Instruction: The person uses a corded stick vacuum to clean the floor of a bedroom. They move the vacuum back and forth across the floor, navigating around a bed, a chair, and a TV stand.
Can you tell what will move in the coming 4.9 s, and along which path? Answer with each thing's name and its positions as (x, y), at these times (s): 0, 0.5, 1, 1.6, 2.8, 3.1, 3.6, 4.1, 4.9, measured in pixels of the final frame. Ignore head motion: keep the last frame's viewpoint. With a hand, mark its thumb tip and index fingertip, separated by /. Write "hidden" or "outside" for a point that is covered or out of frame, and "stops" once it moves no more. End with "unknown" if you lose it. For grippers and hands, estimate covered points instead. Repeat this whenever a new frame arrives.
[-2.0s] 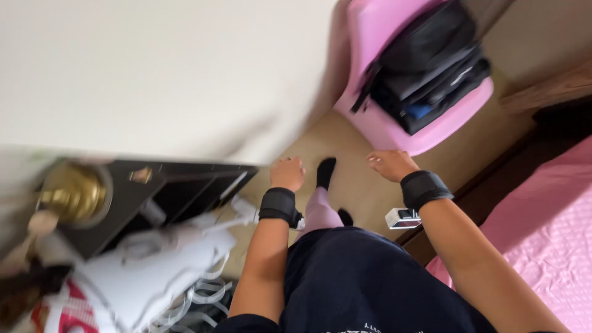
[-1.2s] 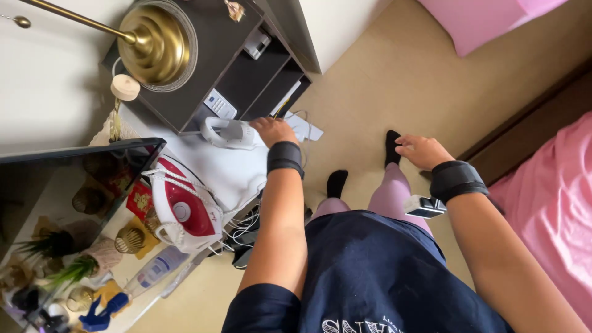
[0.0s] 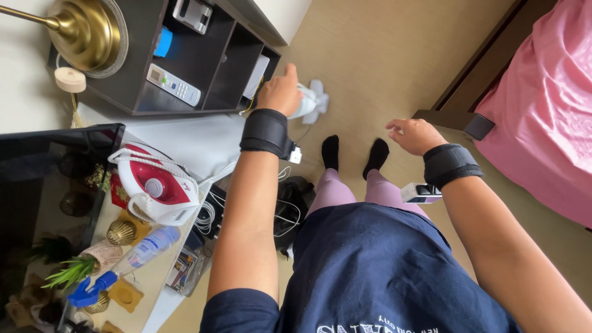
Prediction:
white corded stick vacuum: (304, 101) (343, 81) (362, 81) (362, 89) (366, 114) (367, 113) (360, 111) (334, 133) (362, 109)
left hand: (296, 94)/(288, 78) (339, 75)/(317, 63) (371, 71)/(360, 58) (380, 111)/(388, 112) (373, 142)/(382, 140) (375, 139)/(380, 131) (362, 128)/(373, 109) (316, 166)/(322, 159) (354, 128)/(365, 112)
right hand: (392, 134)/(389, 128) (400, 133)/(396, 122) (372, 125)/(374, 96) (391, 127)/(391, 96) (378, 123)/(373, 108) (380, 118)/(379, 102) (367, 112)/(370, 98) (413, 143)/(413, 126) (452, 146)/(451, 135)

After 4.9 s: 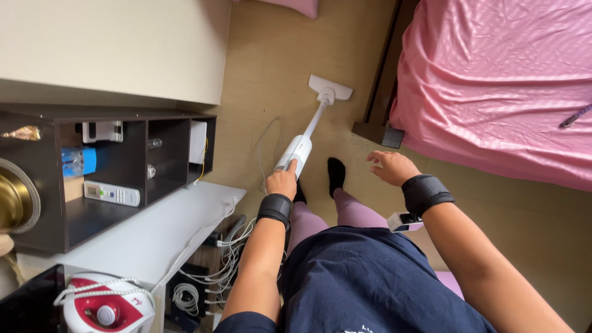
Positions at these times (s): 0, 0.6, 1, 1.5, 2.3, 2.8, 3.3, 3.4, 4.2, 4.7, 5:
white corded stick vacuum: (300, 148) (318, 97) (323, 41) outside outside outside outside outside outside outside outside
left hand: (288, 178)/(294, 160) (314, 133)/(317, 111) (320, 81)/(326, 75) (346, 10)/(353, 3) outside outside outside outside outside outside outside
right hand: (373, 170)/(370, 159) (388, 146)/(386, 136) (375, 96)/(375, 86) (409, 31)/(407, 23) outside outside outside outside outside outside outside

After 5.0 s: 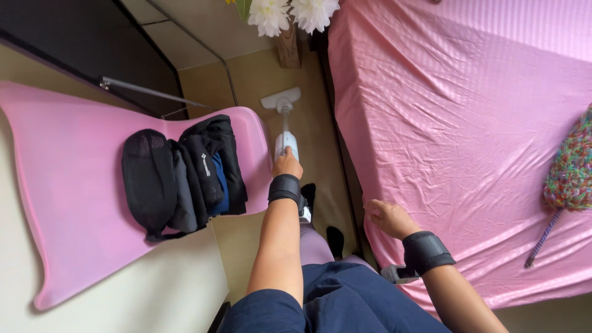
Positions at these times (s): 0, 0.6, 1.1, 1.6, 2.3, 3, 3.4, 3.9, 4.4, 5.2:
white corded stick vacuum: (286, 141) (309, 212) (284, 294) outside (250, 317) outside (281, 313) (292, 246) (296, 194) (260, 114)
left hand: (293, 163)/(286, 146) (301, 241)/(303, 223) outside/(278, 313) outside outside/(250, 332) outside outside/(283, 328) (290, 278)/(291, 260) (303, 224)/(299, 207) (267, 136)/(260, 125)
right hand: (369, 215)/(367, 207) (388, 257)/(382, 245) (361, 286)/(357, 275) outside outside/(368, 328) outside/(353, 329) (371, 310)/(368, 298) (377, 260)/(374, 251) (397, 235)/(393, 226) (358, 167)/(353, 158)

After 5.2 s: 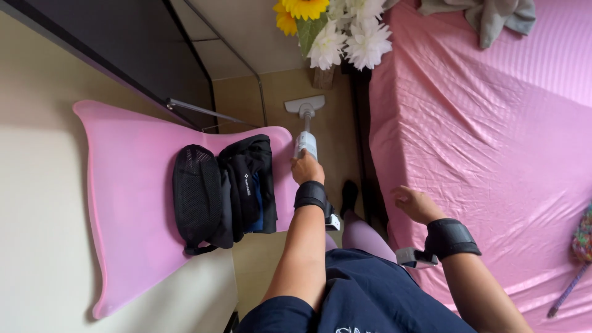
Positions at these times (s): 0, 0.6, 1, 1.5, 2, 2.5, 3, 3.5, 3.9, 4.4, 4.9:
white corded stick vacuum: (305, 142) (302, 109) (290, 90) (270, 90) (288, 99) (270, 87) (261, 85) (269, 95) (267, 102) (303, 126) (345, 172)
left hand: (310, 163)/(304, 151) (304, 121)/(297, 116) (286, 104)/(279, 97) (278, 99)/(270, 100) (308, 108)/(291, 105) (287, 93)/(272, 94) (281, 85)/(265, 91) (292, 102)/(271, 108) (266, 118)/(259, 118) (300, 143)/(295, 140) (343, 188)/(340, 179)
right hand: (396, 203)/(392, 193) (403, 143)/(396, 137) (388, 114)/(383, 107) (398, 114)/(390, 109) (402, 115)/(395, 109) (405, 113)/(398, 110) (402, 112)/(396, 109) (405, 112)/(399, 109) (398, 118)/(393, 114) (388, 142)/(383, 136) (398, 212)/(394, 204)

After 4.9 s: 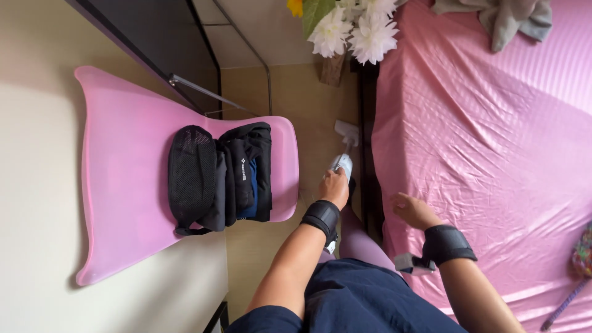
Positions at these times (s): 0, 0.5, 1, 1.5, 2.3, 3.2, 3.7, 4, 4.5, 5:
white corded stick vacuum: (343, 164) (347, 149) (342, 157) (336, 169) (324, 287) outside outside outside outside outside
left hand: (340, 179)/(338, 171) (343, 169)/(342, 159) (338, 189)/(338, 173) (331, 200)/(326, 179) (308, 317)/(310, 297) outside outside outside outside outside
right hand: (394, 208)/(390, 199) (396, 240)/(395, 230) (392, 243)/(391, 235) (392, 260)/(391, 250) outside outside outside outside outside outside

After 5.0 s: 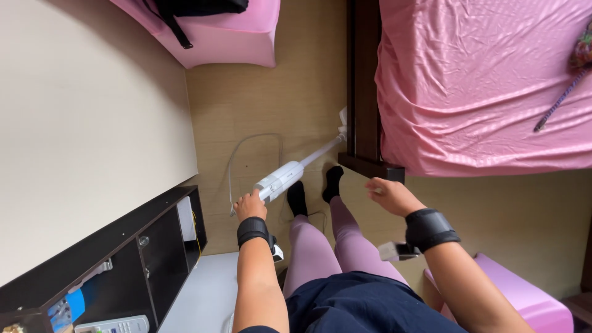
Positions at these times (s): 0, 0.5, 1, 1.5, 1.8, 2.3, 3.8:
white corded stick vacuum: (288, 173) (290, 130) (289, 160) (235, 195) (231, 207) (245, 262) (270, 325)
left hand: (262, 203)/(258, 195) (279, 164)/(269, 153) (289, 197)/(279, 180) (245, 232)/(235, 223) (244, 236)/(234, 228) (262, 291)/(251, 284) outside
right hand: (369, 195)/(369, 187) (360, 190)/(358, 181) (302, 203)/(299, 179) (255, 244)/(242, 218) (268, 252)/(261, 240) (294, 298)/(279, 292) (320, 329)/(307, 318)

